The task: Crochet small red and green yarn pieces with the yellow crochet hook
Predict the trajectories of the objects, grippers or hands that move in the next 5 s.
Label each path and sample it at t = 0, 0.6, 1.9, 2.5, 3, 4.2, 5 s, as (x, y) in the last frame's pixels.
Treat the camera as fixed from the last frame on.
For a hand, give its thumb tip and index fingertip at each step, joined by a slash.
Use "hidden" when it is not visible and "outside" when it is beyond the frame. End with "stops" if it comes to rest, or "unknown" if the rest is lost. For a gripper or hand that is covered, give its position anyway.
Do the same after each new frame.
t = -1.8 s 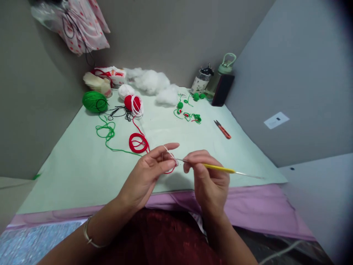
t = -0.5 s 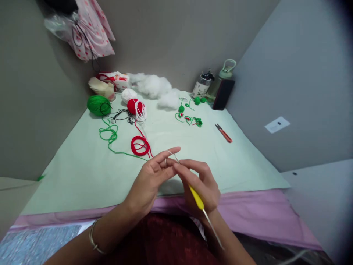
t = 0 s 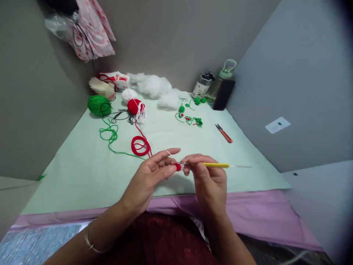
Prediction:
yellow crochet hook: (216, 166) (202, 206) (214, 175) (215, 169) (218, 192) (215, 165) (223, 173)
right hand: (195, 162)/(187, 163) (183, 179)/(175, 170) (190, 167)/(183, 166) (192, 165)/(186, 166) (190, 177)/(181, 171) (195, 163)/(187, 163) (198, 168)/(189, 165)

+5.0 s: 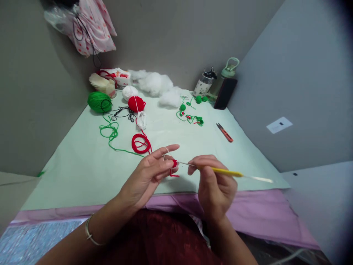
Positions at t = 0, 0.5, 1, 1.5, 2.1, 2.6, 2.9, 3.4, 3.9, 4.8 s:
yellow crochet hook: (225, 172) (214, 169) (217, 172) (213, 159) (190, 201) (200, 194) (217, 168) (219, 167) (224, 182) (213, 177)
right hand: (200, 167)/(190, 164) (192, 164)/(185, 162) (193, 165)/(186, 160) (203, 158)/(192, 160) (181, 176)/(174, 168) (185, 170)/(178, 165) (197, 164)/(189, 163) (200, 166)/(190, 164) (198, 175)/(188, 170) (191, 168)/(182, 165)

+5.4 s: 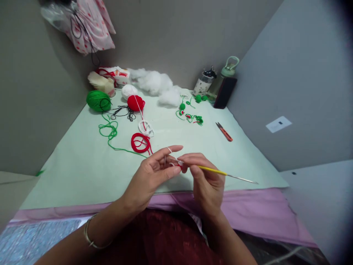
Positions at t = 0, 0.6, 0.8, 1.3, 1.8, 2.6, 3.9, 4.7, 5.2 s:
yellow crochet hook: (213, 171) (211, 157) (214, 170) (221, 161) (218, 190) (217, 175) (213, 164) (223, 162) (205, 216)
small red and white crochet piece with trailing yarn: (181, 166) (174, 172) (182, 169) (177, 170) (173, 165) (177, 168) (183, 172) (178, 168) (181, 169)
left hand: (183, 165)/(181, 147) (177, 169)/(185, 151) (186, 171)/(184, 150) (181, 169)/(181, 151) (179, 163)/(179, 149) (181, 167)/(181, 149) (184, 170)/(185, 151) (181, 165)/(181, 150) (182, 168)/(181, 150)
right hand: (191, 163)/(185, 163) (204, 157)/(194, 161) (195, 164)/(188, 164) (205, 162)/(196, 165) (190, 174)/(184, 167) (189, 168)/(183, 164) (198, 161)/(189, 164) (208, 161)/(199, 164) (184, 181)/(176, 176)

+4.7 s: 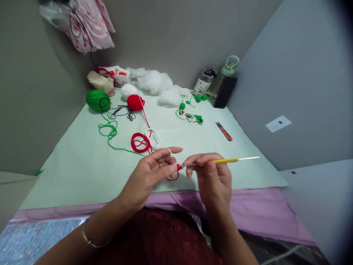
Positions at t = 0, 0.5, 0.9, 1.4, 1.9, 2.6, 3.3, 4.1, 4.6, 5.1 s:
yellow crochet hook: (223, 161) (204, 216) (229, 180) (199, 217) (202, 216) (205, 210) (225, 172) (214, 172) (215, 161) (225, 191)
right hand: (208, 161)/(199, 164) (184, 180)/(176, 176) (204, 173)/(194, 169) (182, 188)/(181, 179) (182, 186)/(181, 180) (184, 183)/(183, 176) (204, 169)/(196, 169) (194, 166)/(188, 165) (204, 159)/(195, 162) (195, 178)/(187, 173)

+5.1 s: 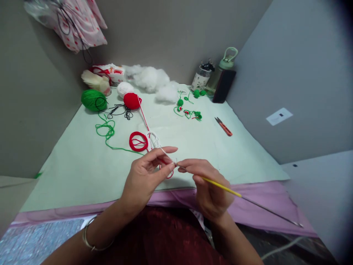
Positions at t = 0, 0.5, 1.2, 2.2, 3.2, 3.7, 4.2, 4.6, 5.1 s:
yellow crochet hook: (223, 188) (198, 203) (215, 165) (221, 164) (209, 155) (211, 162) (206, 156) (201, 144) (198, 137)
small red and white crochet piece with trailing yarn: (175, 166) (177, 164) (178, 165) (173, 161) (173, 169) (177, 164) (180, 165) (190, 157) (168, 148)
left hand: (178, 163)/(177, 151) (181, 163)/(177, 145) (181, 163)/(181, 148) (175, 158)/(176, 145) (176, 165)/(182, 150) (180, 163)/(178, 145) (184, 167)/(180, 144) (172, 159)/(175, 139) (171, 135)/(168, 127)
right hand: (193, 175)/(184, 171) (180, 175)/(175, 169) (191, 161)/(184, 159) (198, 160)/(191, 159) (201, 154)/(194, 158) (190, 159)/(186, 158) (192, 155)/(186, 155) (199, 142)/(191, 144) (175, 135)/(168, 136)

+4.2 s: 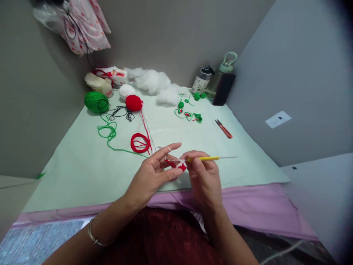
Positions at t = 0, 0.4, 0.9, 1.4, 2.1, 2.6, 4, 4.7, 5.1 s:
yellow crochet hook: (207, 158) (202, 146) (200, 140) (177, 136) (149, 117) (142, 122) (152, 135) (152, 132) (155, 133)
small red and white crochet piece with trailing yarn: (181, 166) (191, 159) (170, 149) (148, 139) (145, 111) (141, 114) (154, 126) stops
orange-handled thread snips: (224, 129) (224, 129) (224, 129) (224, 129) hidden hidden (166, 123) (164, 123) (167, 124)
left hand: (185, 169)/(181, 146) (173, 161)/(176, 141) (174, 137)/(170, 130) (147, 120)/(140, 132) (139, 103)/(137, 114) (136, 108)/(135, 116) (153, 126)/(153, 128) (153, 121)/(153, 126) (154, 122)/(151, 128)
right hand: (194, 157)/(188, 157) (200, 145)/(192, 146) (178, 137)/(171, 138) (146, 145)/(144, 150) (198, 115)/(198, 115) unknown

